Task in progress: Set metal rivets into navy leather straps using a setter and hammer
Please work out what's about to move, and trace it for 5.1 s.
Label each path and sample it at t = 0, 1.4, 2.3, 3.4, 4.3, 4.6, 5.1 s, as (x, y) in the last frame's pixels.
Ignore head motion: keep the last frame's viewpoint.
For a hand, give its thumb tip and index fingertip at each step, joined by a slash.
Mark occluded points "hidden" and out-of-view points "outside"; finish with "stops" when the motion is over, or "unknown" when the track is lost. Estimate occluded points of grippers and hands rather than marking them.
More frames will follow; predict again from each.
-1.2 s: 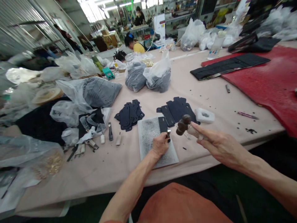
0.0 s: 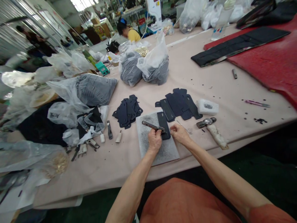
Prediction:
steel setter punch: hidden (152, 127) (150, 128) (148, 128) (151, 135) (151, 138) (153, 141)
navy leather strap: (163, 125) (162, 126) (184, 127) (184, 127) (167, 133) (163, 136) (158, 142)
right hand: (172, 132)/(170, 130) (167, 129)/(168, 126) (182, 116)/(179, 125) (192, 116)/(183, 127) (178, 139)/(177, 137) (164, 138)/(160, 138) (159, 140)/(159, 143)

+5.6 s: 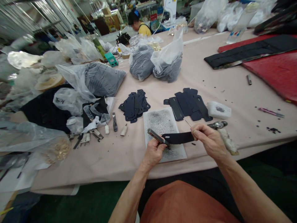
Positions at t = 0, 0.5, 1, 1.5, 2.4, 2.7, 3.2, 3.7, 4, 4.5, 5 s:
steel setter punch: (158, 138) (152, 134) (155, 136) (151, 135) (150, 135) (151, 136) (152, 137) (152, 135) stops
navy leather strap: (179, 138) (175, 132) (179, 132) (178, 126) (162, 114) (155, 108) (142, 99) (138, 103) (138, 103) hidden hidden
left hand: (166, 144)/(167, 144) (161, 139)/(161, 138) (164, 141)/(165, 140) (157, 140)/(159, 136) (156, 139)/(158, 137) (156, 140)/(158, 137) (157, 142)/(158, 139) (156, 140)/(159, 138) stops
right hand: (194, 131)/(194, 134) (222, 171)/(228, 176) (186, 137)/(187, 139) (180, 128)/(184, 130) (162, 112)/(165, 114) (155, 106)/(159, 109) (138, 97)/(144, 99) (163, 117)/(161, 114) (182, 155)/(177, 148) (188, 121)/(188, 120) (180, 113)/(181, 111)

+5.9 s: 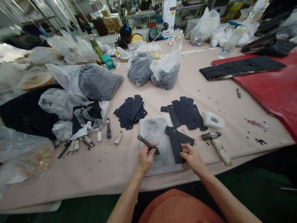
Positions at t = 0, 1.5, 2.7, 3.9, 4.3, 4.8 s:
steel setter punch: (148, 144) (148, 125) (162, 132) (167, 133) (170, 132) (171, 131)
navy leather strap: (176, 146) (176, 148) (173, 152) stops
navy leather strap: (182, 137) (176, 125) stops
left hand: (154, 149)/(156, 146) (156, 127)/(156, 126) (168, 135)/(170, 133) (170, 136)/(173, 135) stops
right hand: (180, 153)/(180, 149) (182, 153)/(184, 154) (179, 157)/(175, 145) (180, 157)/(175, 145) (212, 149)/(216, 142) (216, 152)/(216, 146)

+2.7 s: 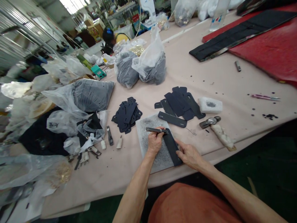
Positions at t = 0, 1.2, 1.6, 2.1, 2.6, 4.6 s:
ball-peen hammer with wrapped handle: (218, 131) (218, 131) (218, 131) (216, 133) (191, 115) (184, 127)
steel setter punch: (156, 130) (162, 130) (165, 129) (166, 127) (167, 127) (167, 129)
right hand: (178, 151)/(173, 140) (178, 151)/(173, 140) (210, 137)/(215, 128) (214, 140)/(215, 133) (195, 136)/(189, 108) (194, 138)/(182, 122)

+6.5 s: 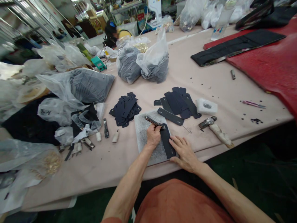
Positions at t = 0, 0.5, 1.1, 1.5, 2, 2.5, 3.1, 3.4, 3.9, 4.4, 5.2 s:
ball-peen hammer with wrapped handle: (216, 131) (216, 131) (216, 131) (216, 131) (216, 131) (216, 131) (216, 131) (214, 129) (209, 137) (202, 123) (214, 134)
steel setter punch: (154, 122) (151, 130) (151, 128) (153, 129) (154, 130) (157, 130) (160, 129) (162, 128) (162, 129) (157, 127) (154, 128)
navy leather strap: (168, 141) (161, 124) stops
left hand: (159, 126)/(160, 126) (159, 133)/(161, 131) (157, 132)/(160, 130) (159, 132)/(162, 131) (159, 133)/(162, 131) (160, 133)/(164, 131) (161, 134)/(164, 132) (161, 134)/(164, 133) (162, 134)/(164, 133) (159, 133)/(162, 131) (159, 132)/(162, 130)
right hand: (172, 158)/(169, 141) (163, 137)/(163, 125) (166, 137)/(164, 127) (166, 136)/(164, 127) (167, 137)/(164, 127) (167, 137)/(164, 127) (202, 129)/(205, 122) (213, 134)/(217, 131) (204, 138)/(208, 136) (197, 134)/(196, 128) (208, 137)/(210, 135)

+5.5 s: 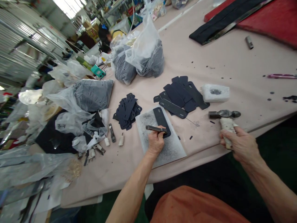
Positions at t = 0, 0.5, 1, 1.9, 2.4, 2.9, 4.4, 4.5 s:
ball-peen hammer with wrapped handle: (227, 126) (228, 125) (228, 124) hidden (144, 147) (164, 139) (227, 124) (227, 124)
steel setter punch: (156, 129) (158, 130) (161, 129) (164, 128) (164, 129) (166, 132) (157, 128) (154, 128)

